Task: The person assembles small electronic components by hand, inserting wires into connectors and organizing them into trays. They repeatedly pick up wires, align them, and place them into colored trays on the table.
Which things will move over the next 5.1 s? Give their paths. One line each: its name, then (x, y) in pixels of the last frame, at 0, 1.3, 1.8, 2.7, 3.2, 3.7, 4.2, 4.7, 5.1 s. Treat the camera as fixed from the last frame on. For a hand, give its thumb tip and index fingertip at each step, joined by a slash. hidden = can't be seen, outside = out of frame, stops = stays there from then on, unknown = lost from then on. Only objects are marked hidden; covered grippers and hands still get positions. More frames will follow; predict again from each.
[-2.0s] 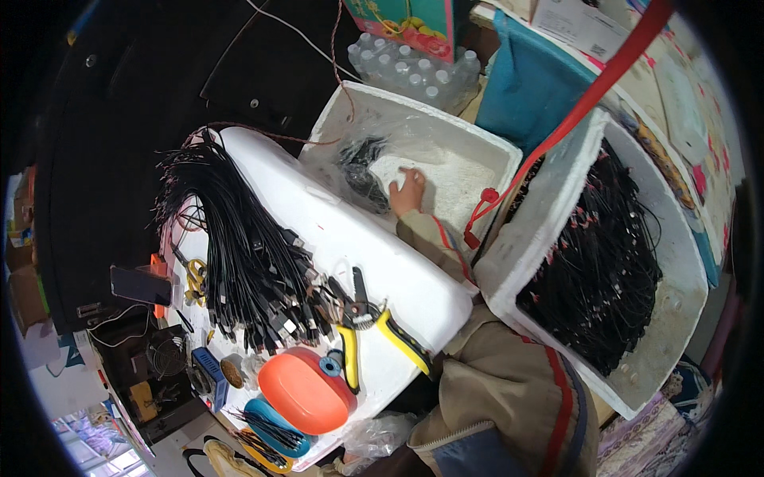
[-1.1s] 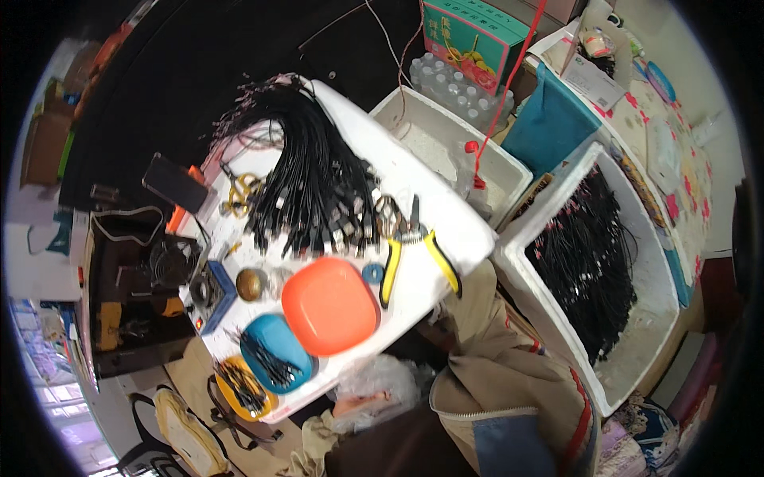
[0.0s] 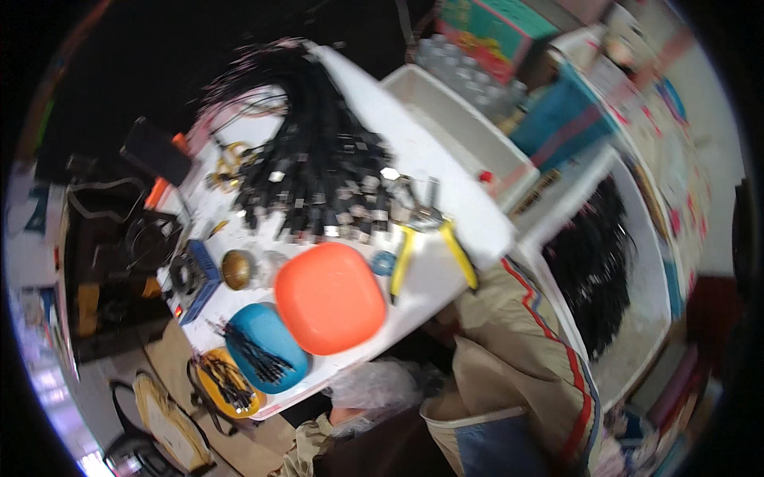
bunch of short black cables: hidden hidden hidden hidden (395, 382) (316, 454) outside (318, 466) (325, 461)
crumpled translucent plastic bag: (374, 389) (392, 363) (395, 362) (396, 364) (387, 380) (368, 412) stops
short black connector cable: hidden hidden hidden hidden hidden (450, 415) (334, 471) (335, 474) (333, 461)
left hand: (372, 398)/(376, 386) (395, 371)/(394, 355) (398, 372)/(397, 355) (403, 375)/(401, 354) (394, 391)/(399, 381) (313, 456)/(323, 453) (308, 468)/(322, 467) (294, 454)/(298, 447) (307, 453)/(316, 448)
right hand: (385, 181)/(389, 178) (378, 170)/(381, 168) (378, 171)/(381, 169) (387, 171)/(390, 169) (434, 192)/(437, 190) (469, 412)/(458, 411) outside (329, 472)/(338, 466) (329, 457)/(332, 450)

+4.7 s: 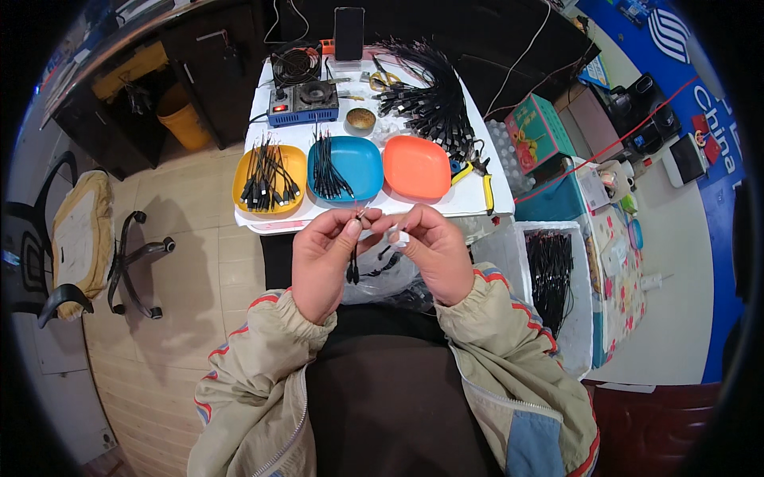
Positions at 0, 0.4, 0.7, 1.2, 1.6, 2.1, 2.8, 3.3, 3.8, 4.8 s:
bunch of short black cables: (353, 256) (365, 253) (367, 262) (370, 274) (359, 262) (370, 262) (382, 266) (337, 271) (326, 282) (345, 283)
crumpled translucent plastic bag: (382, 272) (382, 272) (382, 272) (382, 272) (382, 272) (382, 272) (382, 272) (379, 261) (373, 269) (356, 281)
short black connector cable: (387, 253) (378, 252) (387, 247) (408, 233) (475, 226) (612, 190) hidden hidden hidden hidden
left hand: (353, 222)/(364, 216) (367, 226)/(377, 227) (372, 231)/(382, 236) (380, 233)/(389, 241) (361, 238)/(369, 244) (373, 240)/(377, 249) (374, 258)/(381, 261) (336, 273)/(339, 272) (326, 280)/(328, 283) (344, 279)/(347, 283)
right hand: (395, 237)/(403, 239) (390, 235)/(394, 231) (410, 223)/(409, 223) (446, 205)/(443, 213) (517, 212)/(514, 219) (625, 194)/(619, 194) (469, 214)/(469, 210) (468, 271)/(467, 267) (465, 270)/(462, 266) (482, 219)/(479, 212)

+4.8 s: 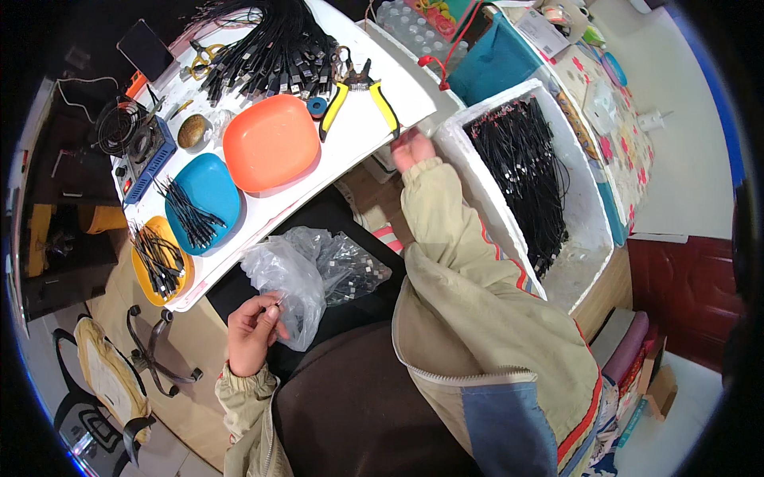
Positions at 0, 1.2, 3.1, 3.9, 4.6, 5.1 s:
bunch of short black cables: (277, 310) (327, 233) (332, 230) (270, 276) (276, 294) (273, 300)
clear plastic bag of black cables: hidden (383, 250) (375, 229) (339, 271) stops
left hand: (273, 309)/(280, 307) (327, 233)/(330, 234) (333, 226)/(342, 221) (264, 283)/(269, 273) (271, 295)/(279, 287) (267, 306)/(278, 298)
right hand: (414, 123)/(406, 116) (394, 321)/(387, 312) (413, 227)/(413, 218) (288, 272)/(290, 260) (282, 293)/(286, 280) (288, 296)/(289, 286)

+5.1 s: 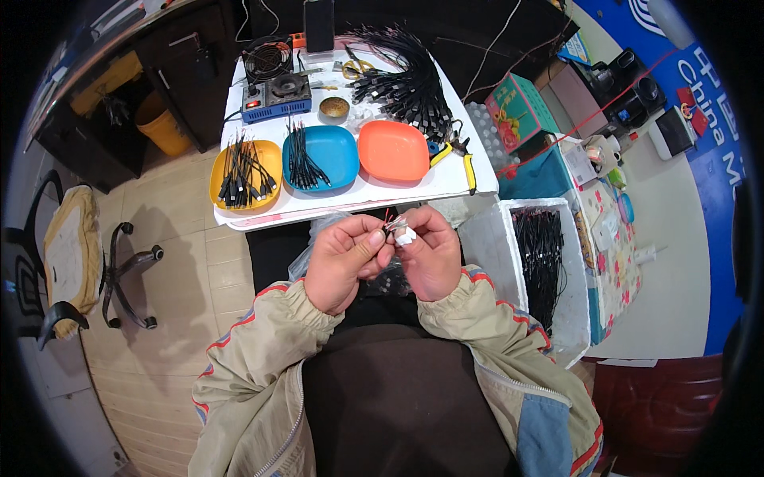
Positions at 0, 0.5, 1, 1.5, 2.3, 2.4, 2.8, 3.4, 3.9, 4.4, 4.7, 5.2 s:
bunch of short black cables: (387, 233) (384, 231) (379, 225) (360, 210) (345, 211) (348, 210) (348, 205) (316, 177) (318, 227) (344, 182) (346, 187) (345, 199)
long black USB cable: hidden hidden hidden hidden (403, 68) (409, 69) (423, 94) (327, 193) (347, 190) hidden hidden hidden
left hand: (380, 234)/(392, 233) (377, 232)/(388, 237) (371, 232)/(382, 229) (356, 215)/(366, 214) (343, 216)/(353, 216) (345, 217)/(354, 216) (349, 194)/(360, 197) (339, 140)/(351, 141) (330, 190)/(344, 190) (344, 178)/(355, 175) (345, 181)/(357, 178) (346, 186)/(360, 187)
right hand: (404, 232)/(405, 229) (399, 224)/(391, 218) (384, 213)/(372, 205) (420, 88)/(428, 95) (415, 80)/(411, 80) (419, 79)/(413, 78) (438, 119)/(426, 102) (355, 271)/(341, 262) (363, 152)/(356, 144) (366, 174)/(366, 165) (366, 177)/(364, 170) (367, 177)/(360, 170)

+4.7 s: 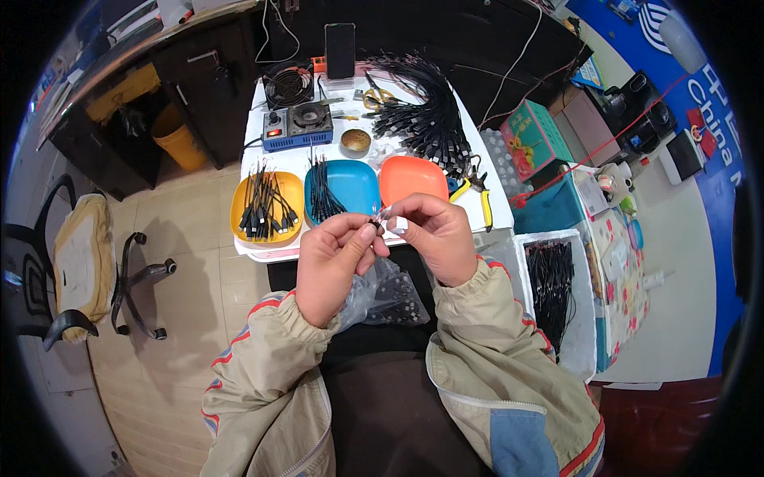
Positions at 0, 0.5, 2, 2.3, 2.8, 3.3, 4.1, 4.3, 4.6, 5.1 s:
bunch of short black cables: (371, 233) (370, 245) (386, 256) (382, 259) (373, 267) (385, 281) (391, 285) (393, 282) (391, 291) (389, 299)
left hand: (371, 228)/(382, 224) (372, 233)/(385, 233) (379, 261)/(392, 259) (376, 261)/(386, 264) (369, 270)/(379, 274) (380, 284)/(388, 290) (381, 293)/(383, 285) (382, 296)/(388, 279) (383, 297)/(386, 290) (381, 304)/(389, 296)
right hand: (391, 224)/(390, 216) (392, 224)/(385, 216) (392, 242)/(364, 238) (408, 226)/(388, 234) (429, 223)/(423, 218) (409, 282)/(402, 267) (411, 286)/(409, 273) (406, 284)/(407, 278) (411, 291)/(410, 278) (415, 311)/(409, 295)

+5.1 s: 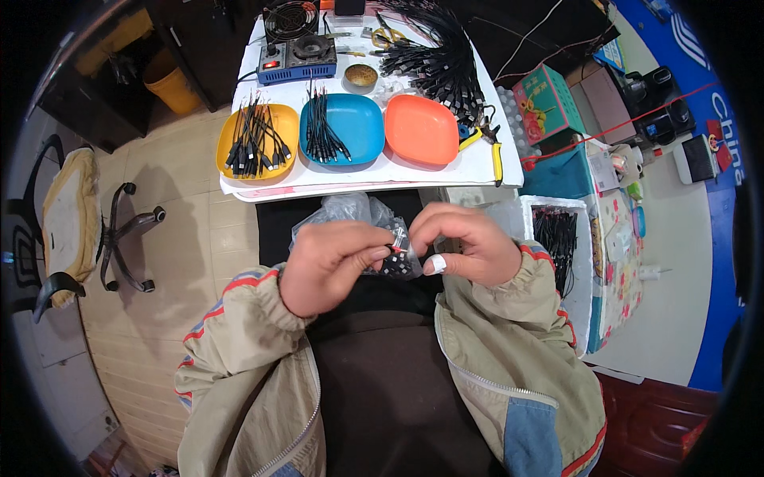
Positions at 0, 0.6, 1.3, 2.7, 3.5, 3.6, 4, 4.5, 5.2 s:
bunch of short black cables: (389, 248) (390, 246) (383, 247) (402, 245) (396, 158) (394, 145) (364, 75) (360, 90) (350, 71)
left hand: (380, 253)/(390, 244) (382, 248)/(391, 245) (377, 246)/(387, 239) (392, 243)/(406, 238) (387, 165)/(394, 152) (382, 149)/(389, 137) (358, 74)/(360, 76) (355, 90)/(357, 89) (344, 72)/(344, 69)
right hand: (419, 264)/(413, 245) (416, 253)/(416, 236) (403, 251)/(403, 234) (418, 246)/(423, 231) (411, 170)/(413, 144) (415, 159)/(417, 136) (415, 159)/(408, 146) (413, 157)/(408, 148) (409, 170)/(401, 156)

